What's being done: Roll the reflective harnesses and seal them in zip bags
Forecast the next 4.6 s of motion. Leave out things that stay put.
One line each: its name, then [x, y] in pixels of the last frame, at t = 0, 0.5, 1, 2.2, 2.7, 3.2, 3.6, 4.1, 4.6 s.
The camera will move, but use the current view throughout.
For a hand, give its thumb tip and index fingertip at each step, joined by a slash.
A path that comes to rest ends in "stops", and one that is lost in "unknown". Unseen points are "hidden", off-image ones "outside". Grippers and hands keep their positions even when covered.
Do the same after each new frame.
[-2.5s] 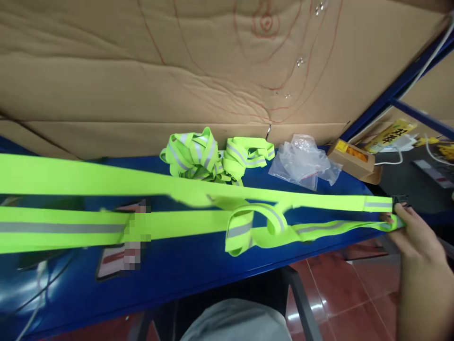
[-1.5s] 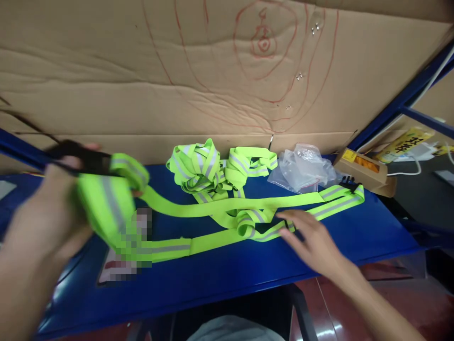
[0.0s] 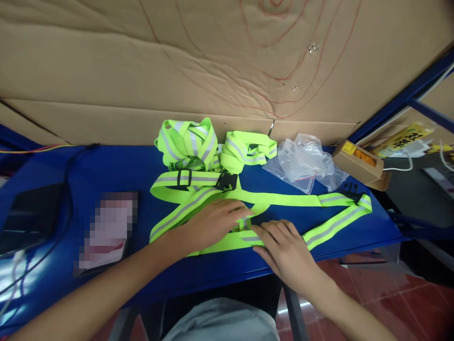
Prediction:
neon green reflective harness: [248, 216] [246, 223] [246, 228] hidden [227, 220] [234, 219] [227, 215] [223, 211] [222, 213]
left hand: [234, 222]/[250, 217] [247, 194]/[236, 187] [207, 221]/[211, 210] unknown
right hand: [256, 248]/[252, 229] [262, 247]/[256, 236] [354, 192]/[361, 189] unknown

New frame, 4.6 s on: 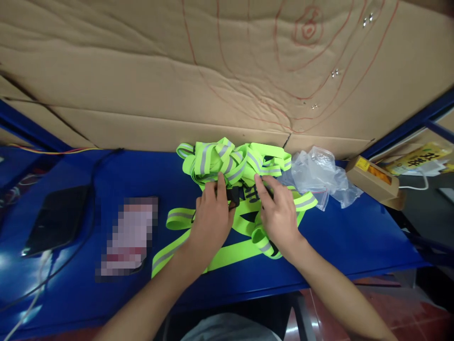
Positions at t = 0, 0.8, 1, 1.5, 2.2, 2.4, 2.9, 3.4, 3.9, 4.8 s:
neon green reflective harness: [243, 224] [248, 228] [250, 231] [249, 220] [238, 195] [226, 183] [209, 176] [227, 198] [229, 199] [194, 150]
left hand: [232, 205]/[225, 175] [246, 206]/[228, 174] [249, 210]/[231, 176] [235, 208]/[237, 165] [232, 145]/[237, 106] [223, 123]/[226, 96] [197, 106]/[193, 75] [222, 165]/[235, 142] [221, 161]/[226, 141] unknown
right hand: [269, 197]/[253, 173] [272, 197]/[258, 172] [269, 198]/[255, 174] [250, 223]/[256, 169] [290, 134]/[275, 122] [280, 129]/[287, 122] [226, 171]/[226, 164] [260, 161]/[243, 139] [276, 175]/[274, 160] [239, 178]/[237, 176]

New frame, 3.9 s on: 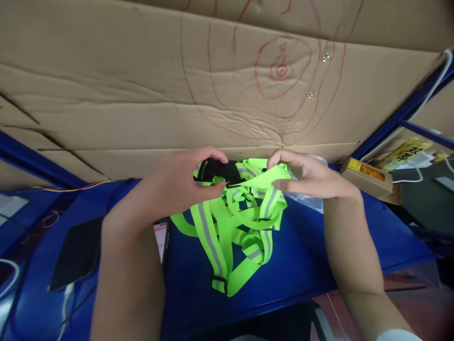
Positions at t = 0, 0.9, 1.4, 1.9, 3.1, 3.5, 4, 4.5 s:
neon green reflective harness: [234, 213] [204, 179] [174, 178] [151, 177] [212, 178] [217, 179] [196, 187] [218, 217]
left hand: [224, 182]/[226, 165] [132, 113]/[83, 77] unknown
right hand: [271, 188]/[267, 175] [241, 195]/[239, 192] [227, 228]/[217, 214] [191, 245]/[211, 234] [275, 187]/[277, 186] [273, 191]/[270, 185] [268, 202]/[253, 182] [237, 204]/[222, 149]

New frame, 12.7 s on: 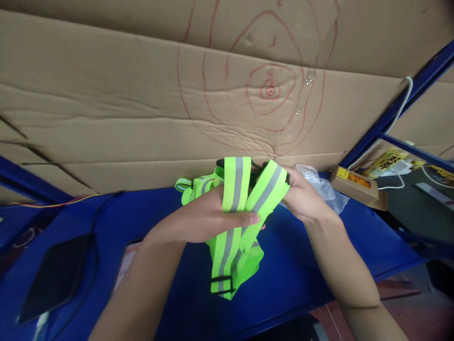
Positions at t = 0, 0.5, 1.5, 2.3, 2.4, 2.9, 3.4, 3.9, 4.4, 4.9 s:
neon green reflective harness: [241, 218] [242, 210] [256, 206] [247, 205] [248, 206] [266, 198] [256, 204] [252, 201] [255, 197] [249, 190]
left hand: [265, 220]/[260, 209] [264, 217]/[266, 204] [276, 212]/[277, 199] [269, 219]/[267, 226] [267, 216]/[267, 221] [274, 233]/[277, 232] [260, 223]/[259, 229] [270, 218]/[276, 209] [262, 214]/[263, 200] [265, 205]/[259, 197]
right hand: [257, 189]/[243, 172] [253, 179]/[259, 179] [278, 168]/[257, 188] [250, 176]/[241, 179] [253, 176]/[241, 188] [273, 167]/[267, 172] [253, 180]/[245, 169] [248, 179]/[253, 176] [253, 167]/[248, 166] [240, 186]/[242, 166]

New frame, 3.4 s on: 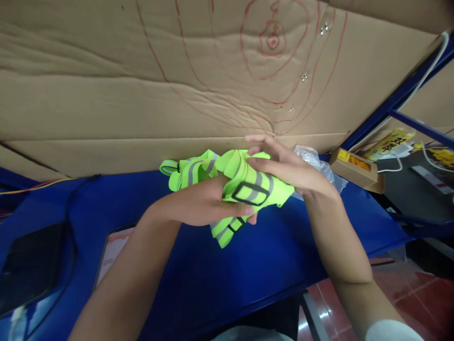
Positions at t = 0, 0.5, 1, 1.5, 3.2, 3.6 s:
neon green reflective harness: [252, 189] [247, 186] [252, 182] [243, 173] [260, 131] [347, 209]
left hand: [257, 212]/[255, 218] [269, 207]/[276, 195] [259, 201]/[260, 185] [263, 190]/[255, 182] [258, 159]/[220, 93] [289, 198]/[286, 193]
right hand: [248, 161]/[239, 148] [242, 160]/[249, 157] [249, 145]/[243, 144] [232, 168]/[236, 144] [263, 135]/[251, 128] [345, 200]/[338, 203]

